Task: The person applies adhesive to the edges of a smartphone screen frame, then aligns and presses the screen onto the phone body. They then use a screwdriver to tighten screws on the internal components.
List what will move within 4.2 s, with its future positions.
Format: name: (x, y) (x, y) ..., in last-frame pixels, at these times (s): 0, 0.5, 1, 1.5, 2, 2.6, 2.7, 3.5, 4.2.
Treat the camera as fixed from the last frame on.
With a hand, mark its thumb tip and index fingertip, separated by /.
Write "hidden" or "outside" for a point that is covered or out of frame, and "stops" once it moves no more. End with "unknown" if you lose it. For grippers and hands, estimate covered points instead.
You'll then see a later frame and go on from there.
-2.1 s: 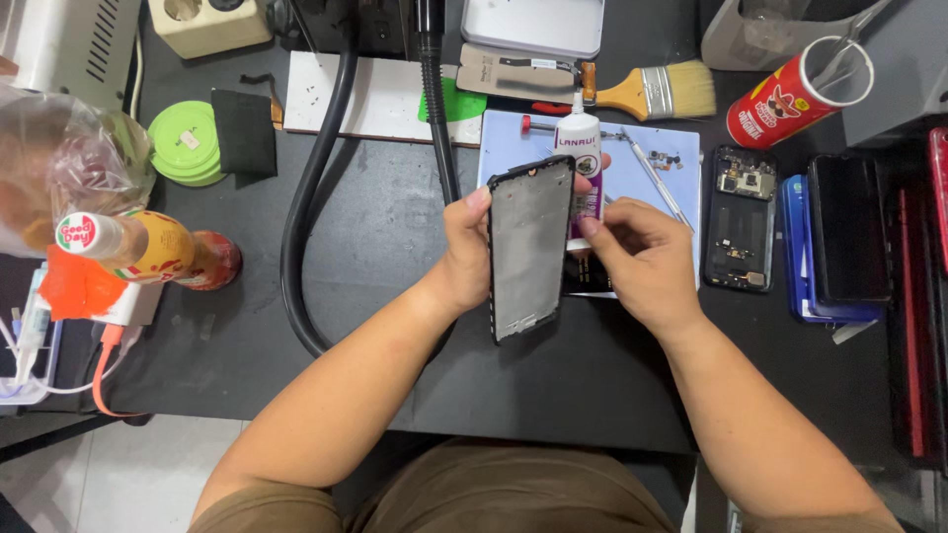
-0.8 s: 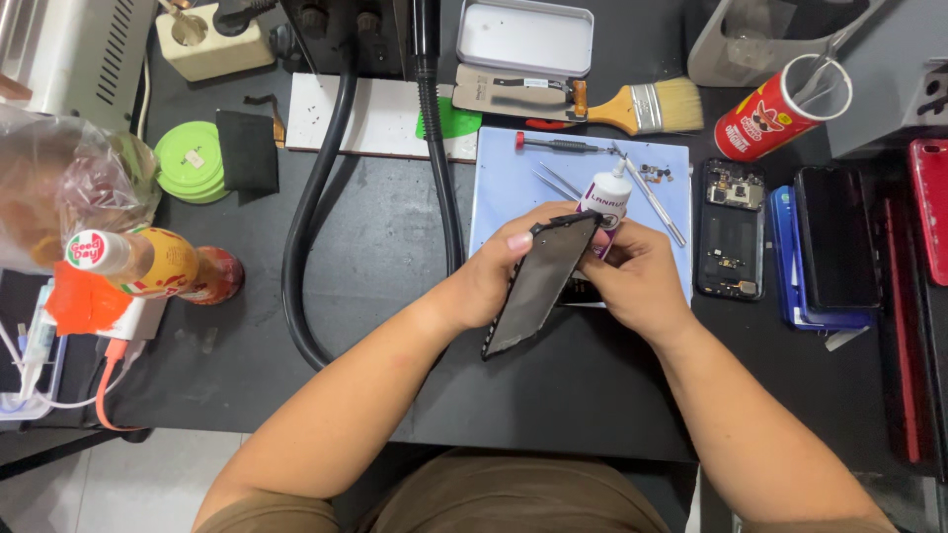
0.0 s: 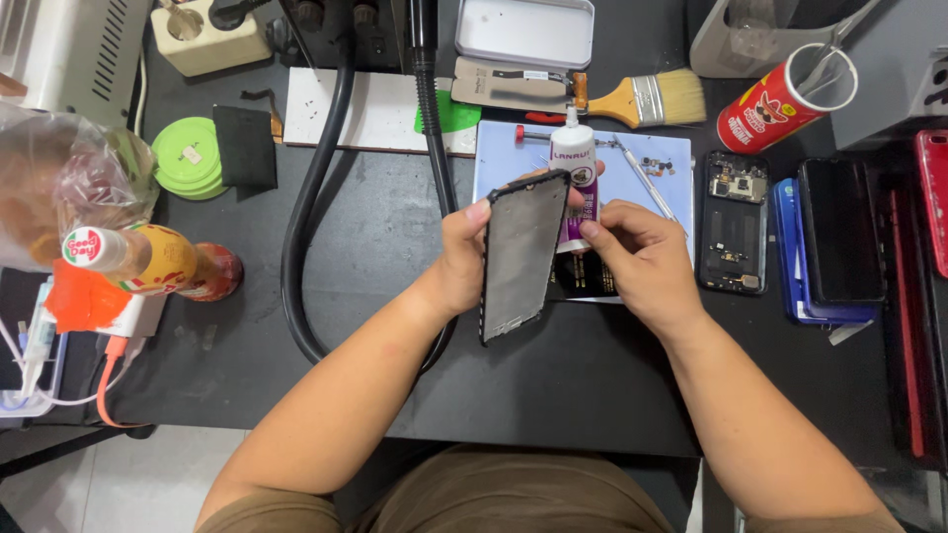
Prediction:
black and silver smartphone frame: (523, 255) (530, 264) (533, 272) (539, 277) (476, 208) (466, 206) (463, 204) (472, 214) (471, 212)
white and purple adhesive tube: (579, 185) (589, 195) (596, 208) (605, 207) (599, 221) (573, 234) (569, 235) (564, 239) (561, 240)
left hand: (482, 197)/(574, 204) (505, 214)/(577, 192) (513, 219)/(587, 206) (526, 225)/(602, 219) (395, 168)/(484, 124) (376, 192)/(447, 127) (377, 197)/(442, 129) (402, 220)/(453, 147) (406, 218)/(455, 146)
right hand: (584, 227)/(578, 233) (587, 235)/(587, 233) (589, 234)/(588, 238) (594, 229)/(588, 205) (588, 231)/(593, 226) (574, 244)/(583, 227) (571, 246)/(578, 227) (565, 251)/(576, 231) (564, 253)/(571, 230)

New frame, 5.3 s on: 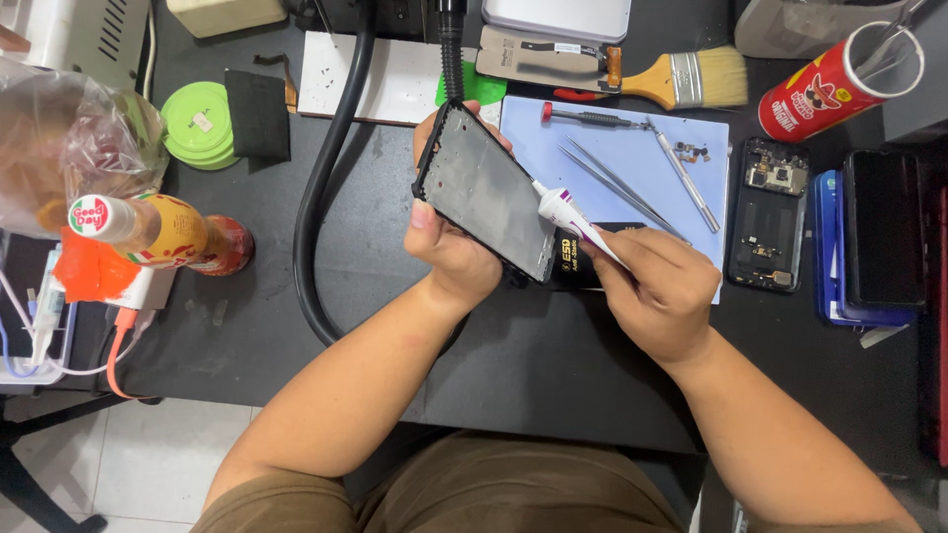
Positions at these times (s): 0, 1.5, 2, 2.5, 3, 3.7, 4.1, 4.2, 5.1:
black and silver smartphone frame: (487, 191) (481, 186) (564, 259) (549, 237) (549, 241) (543, 235) (553, 242) (553, 242) (542, 231)
white and purple adhesive tube: (582, 230) (614, 216) (626, 175) (606, 185) (609, 192) (608, 178) (624, 180) (624, 180) (608, 161)
left hand: (416, 199)/(470, 118) (403, 190)/(465, 108) (514, 180)/(618, 181) (503, 149)/(612, 172) (512, 151)/(609, 179) (489, 151)/(602, 170) (505, 171)/(613, 185) (508, 176)/(615, 190) (492, 177)/(606, 175)
right hand: (588, 242)/(595, 224) (607, 236)/(616, 236) (627, 206)/(654, 188) (599, 255)/(592, 221) (617, 250)/(580, 230) (585, 254)/(586, 220) (598, 231)/(638, 194) (593, 229)/(606, 203) (623, 218)/(597, 208)

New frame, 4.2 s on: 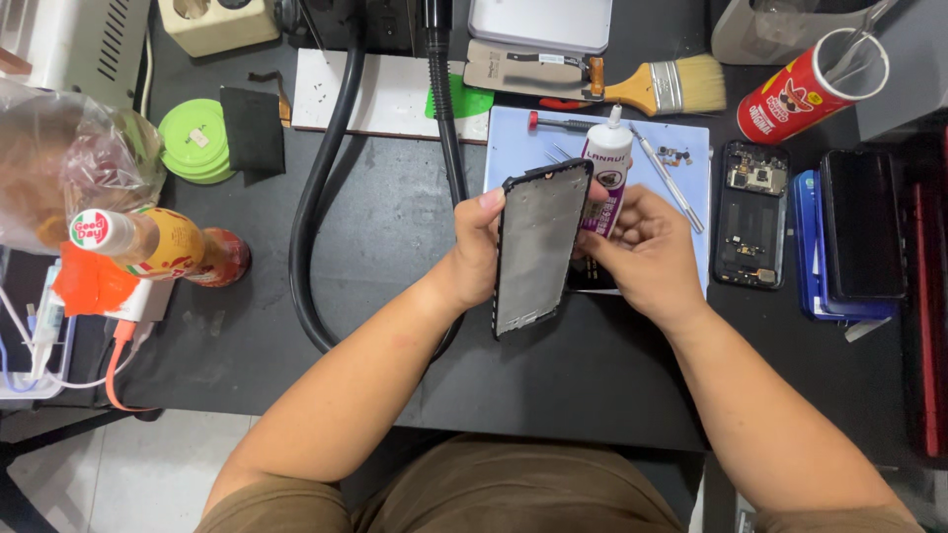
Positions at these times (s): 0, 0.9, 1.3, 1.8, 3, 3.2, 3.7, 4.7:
white and purple adhesive tube: (606, 185) (589, 167) (594, 169) (600, 178) (603, 193) (608, 195) (605, 186) (618, 210)
left hand: (493, 183)/(597, 194) (477, 184)/(587, 180) (493, 187)/(583, 178) (505, 202)/(587, 181) (525, 203)/(597, 184) (524, 203)/(597, 183) (517, 204)/(591, 181) (537, 218)/(605, 225)
right hand: (580, 234)/(591, 209) (606, 222)/(582, 213) (616, 214)/(596, 203) (619, 208)/(607, 209) (609, 223)/(605, 216) (591, 241)/(581, 220) (592, 252)/(581, 230) (590, 244)/(582, 231)

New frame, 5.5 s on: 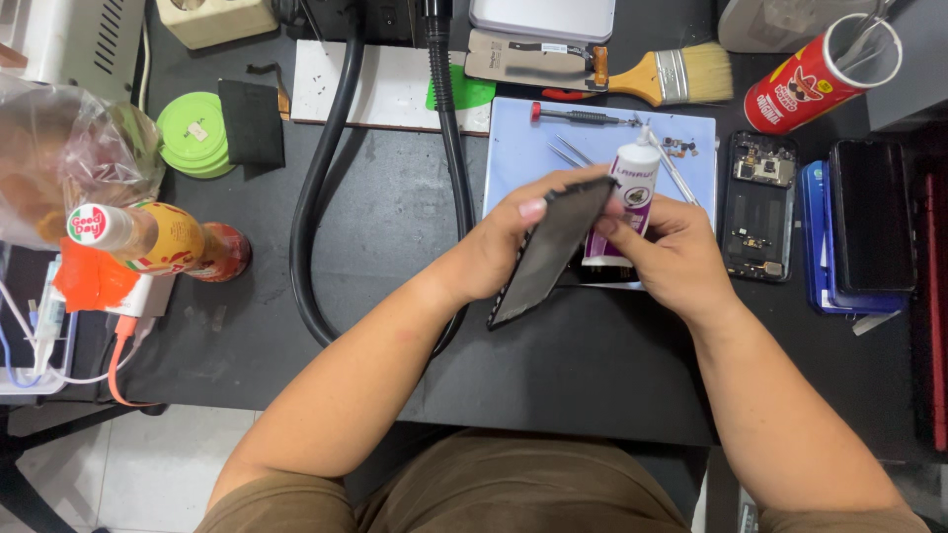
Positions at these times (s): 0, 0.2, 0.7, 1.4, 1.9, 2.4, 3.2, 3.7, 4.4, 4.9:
black and silver smartphone frame: (551, 249) (520, 205) (482, 180) (483, 184) (484, 187) (484, 188) (482, 189) (479, 187) (470, 177) (510, 207)
white and purple adhesive tube: (627, 203) (631, 193) (630, 189) (581, 213) (578, 216) (577, 218) (578, 218) (579, 220) (645, 168) (645, 166)
left hand: (543, 194)/(615, 176) (466, 162)/(552, 126) (396, 151)/(486, 99) (408, 190)/(483, 111) (417, 193)/(489, 124) (419, 194)/(487, 125) (415, 197)/(483, 122) (406, 195)/(477, 120) (371, 135)/(468, 83) (433, 120)/(555, 124)
right hand: (603, 223)/(593, 213) (619, 205)/(598, 209) (617, 207)/(614, 198) (583, 233)/(585, 223) (579, 237)/(582, 221) (580, 236)/(581, 222) (588, 236)/(580, 222) (587, 235)/(581, 221) (650, 191)/(662, 160) (589, 257)/(614, 194)

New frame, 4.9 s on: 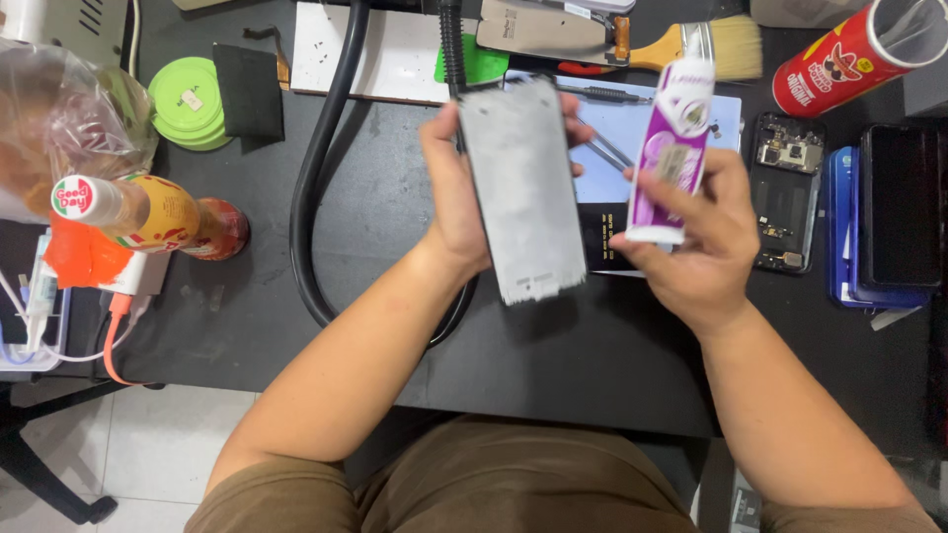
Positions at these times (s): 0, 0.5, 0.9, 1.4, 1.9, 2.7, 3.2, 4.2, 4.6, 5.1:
black and silver smartphone frame: (523, 188) (548, 212) (556, 222) (556, 215) (489, 156) (485, 161) (485, 165) (480, 162) stops
white and purple adhesive tube: (673, 148) (623, 183) (651, 138) (680, 146) (641, 190) (629, 204) stops
left hand: (443, 89)/(576, 98) (499, 108)/(614, 141) (517, 123)/(621, 153) (514, 124)/(621, 140) (384, 118)/(484, 63) (396, 166)/(478, 90) (397, 170)/(484, 95) (389, 173)/(478, 92) (385, 169)/(471, 91) (383, 171)/(470, 89)
right hand: (605, 245)/(636, 178) (635, 238)/(596, 204) (634, 195)/(667, 177) (677, 180)/(678, 141) (627, 204)/(637, 177) (614, 208)/(634, 179) stops

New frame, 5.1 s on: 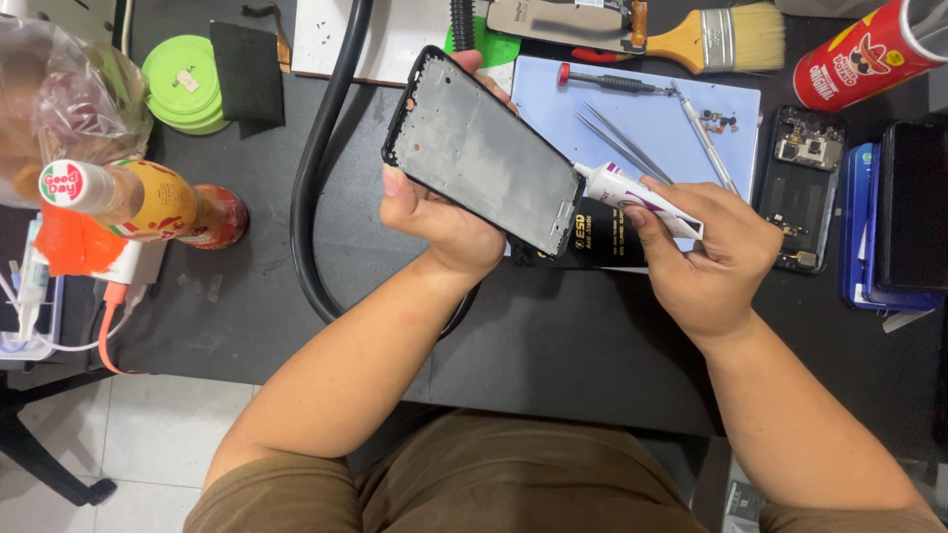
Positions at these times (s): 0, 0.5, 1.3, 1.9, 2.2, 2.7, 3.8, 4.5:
black and silver smartphone frame: (480, 151) (476, 150) (475, 149) (473, 147) (473, 146) (473, 144) (523, 133) (523, 130)
white and purple adhesive tube: (641, 201) (642, 202) (644, 201) (645, 204) (646, 204) (649, 205) (598, 266) (590, 266)
left hand: (384, 163)/(478, 75) (379, 160)/(469, 72) (373, 163)/(461, 72) (375, 159)/(460, 69) (374, 160)/(460, 67) (373, 156)/(462, 65) (439, 76)/(558, 55) (442, 79)/(555, 57)
right hand: (630, 205)/(648, 181) (629, 203)/(647, 183) (632, 204)/(650, 181) (632, 208)/(649, 185) (633, 207)/(650, 184) (640, 205)/(655, 188) (588, 275)/(596, 241) (580, 274)/(587, 243)

